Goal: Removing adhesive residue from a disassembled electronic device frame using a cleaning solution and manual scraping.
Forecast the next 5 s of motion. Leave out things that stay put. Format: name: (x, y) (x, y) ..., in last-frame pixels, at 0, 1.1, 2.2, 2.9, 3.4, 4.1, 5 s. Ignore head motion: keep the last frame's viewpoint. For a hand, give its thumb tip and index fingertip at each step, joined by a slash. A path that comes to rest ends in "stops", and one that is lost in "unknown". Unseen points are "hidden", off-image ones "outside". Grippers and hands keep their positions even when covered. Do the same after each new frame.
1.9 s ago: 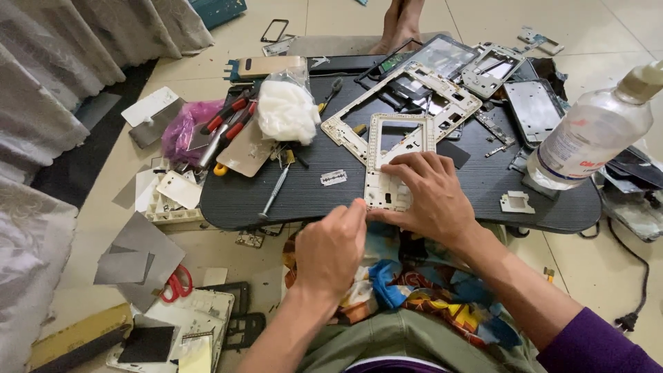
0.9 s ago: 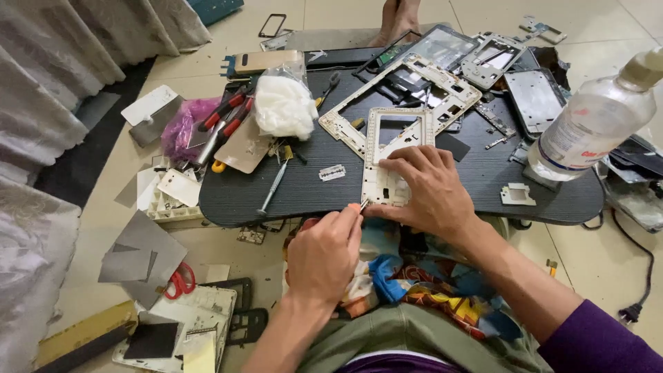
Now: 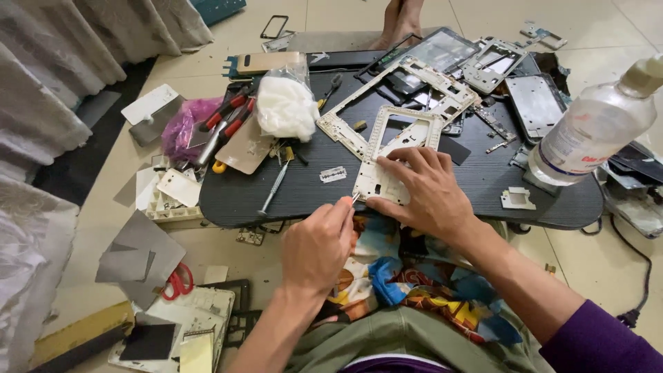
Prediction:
metal tweezers: (354, 199) (355, 196) (360, 199) (357, 190) (366, 191) hidden (363, 188)
left hand: (351, 209)/(347, 213) (352, 207)/(350, 212) (357, 208)/(356, 210) (356, 200)/(353, 199) (359, 202)/(360, 200) (370, 197)/(374, 203) (361, 198)/(362, 196)

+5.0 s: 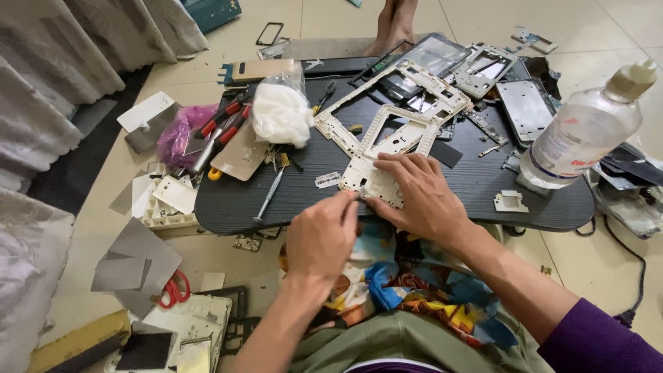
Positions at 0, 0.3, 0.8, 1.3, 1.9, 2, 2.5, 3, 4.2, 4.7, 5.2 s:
metal tweezers: (358, 195) (341, 193) (363, 206) (367, 203) (361, 199) (365, 202) (365, 203) (366, 203) (331, 201) (331, 199) (314, 199)
left hand: (356, 204)/(358, 203) (340, 205)/(340, 199) (362, 214)/(362, 209) (371, 208)/(371, 204) (365, 203)/(366, 201) (370, 207)/(371, 202) (368, 210)/(368, 201) (368, 211)/(369, 203) (331, 207)/(334, 200) (332, 205)/(333, 200) (321, 202)/(316, 192)
right hand: (372, 202)/(374, 162) (371, 202)/(373, 162) (374, 197)/(376, 173) (381, 191)/(384, 186) (388, 184)/(389, 178) (384, 190)/(386, 184) (382, 192)/(384, 186) (381, 194)/(385, 188) (369, 199)/(368, 169) stops

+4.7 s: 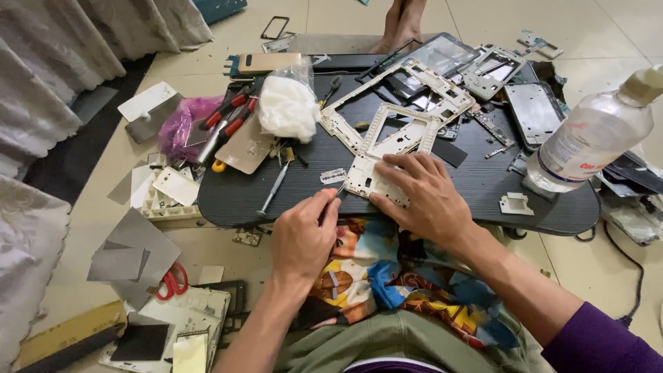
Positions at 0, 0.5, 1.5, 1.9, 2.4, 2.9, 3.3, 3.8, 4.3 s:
metal tweezers: (337, 196) (320, 195) (344, 188) (344, 187) (344, 187) (346, 185) (340, 192) (346, 186) (346, 187)
left hand: (338, 202)/(339, 196) (327, 198)/(322, 188) (336, 195)/(329, 204) (338, 195)/(329, 203) (337, 194)/(330, 202) (341, 197)/(334, 205) (351, 206)/(341, 215) (343, 189)/(332, 203) (347, 192)/(334, 207)

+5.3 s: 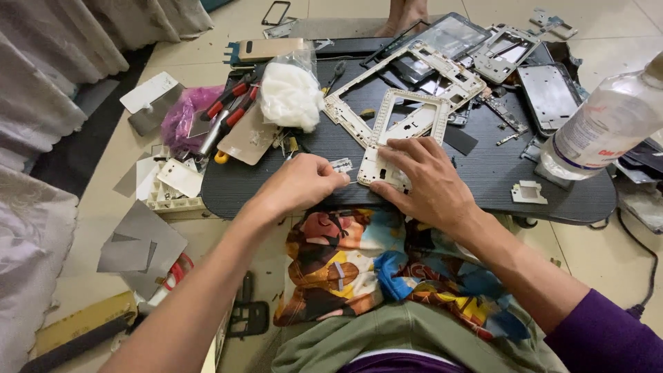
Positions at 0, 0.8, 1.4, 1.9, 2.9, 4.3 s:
metal tweezers: (350, 180) (351, 175) (352, 181) (352, 185) (339, 163) (341, 187)
left hand: (343, 182)/(331, 195) (341, 183)/(332, 189) (358, 179)/(342, 179) (356, 189)/(344, 197) (344, 173)/(335, 186) (345, 193)/(346, 192)

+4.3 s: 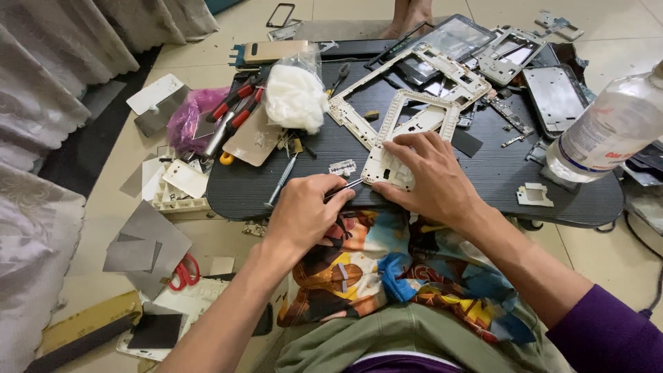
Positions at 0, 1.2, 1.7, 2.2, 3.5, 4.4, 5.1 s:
small white plastic phone frame: (410, 142) (411, 141) (411, 140) (412, 141) (430, 124) stops
metal tweezers: (344, 188) (355, 179) (363, 180) (353, 180) (362, 173) stops
left hand: (348, 194)/(350, 193) (343, 179)/(339, 183) (349, 182)/(343, 189) (350, 189)/(356, 193) (363, 178)/(355, 186) (363, 179)/(353, 186) (357, 174)/(359, 190)
right hand: (377, 185)/(382, 145) (380, 186)/(384, 144) (378, 186)/(383, 144) (378, 185)/(385, 144) (384, 173)/(397, 129) stops

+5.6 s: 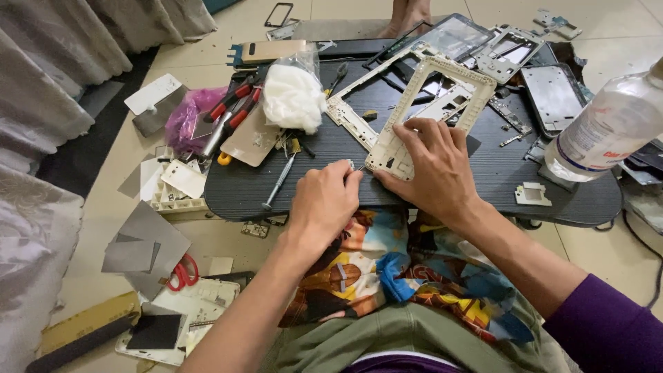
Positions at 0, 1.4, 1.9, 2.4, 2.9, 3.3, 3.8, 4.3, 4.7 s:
small white plastic phone frame: (429, 123) (428, 121) (428, 121) (428, 123) (429, 122) (437, 127) (433, 157) (417, 193) (431, 203)
left hand: (359, 174)/(351, 189) (353, 170)/(344, 185) (357, 172)/(345, 182) (358, 176)/(347, 184) (362, 173)/(354, 185) (360, 165)/(358, 182) (363, 139)/(361, 152) (379, 150)/(380, 157) (395, 149)/(387, 167)
right hand: (382, 171)/(396, 125) (382, 172)/(393, 124) (380, 172)/(392, 124) (382, 172)/(393, 126) (383, 171)/(395, 125) (379, 162)/(404, 122) (386, 151)/(428, 114) (415, 125)/(429, 112) (407, 149)/(412, 151)

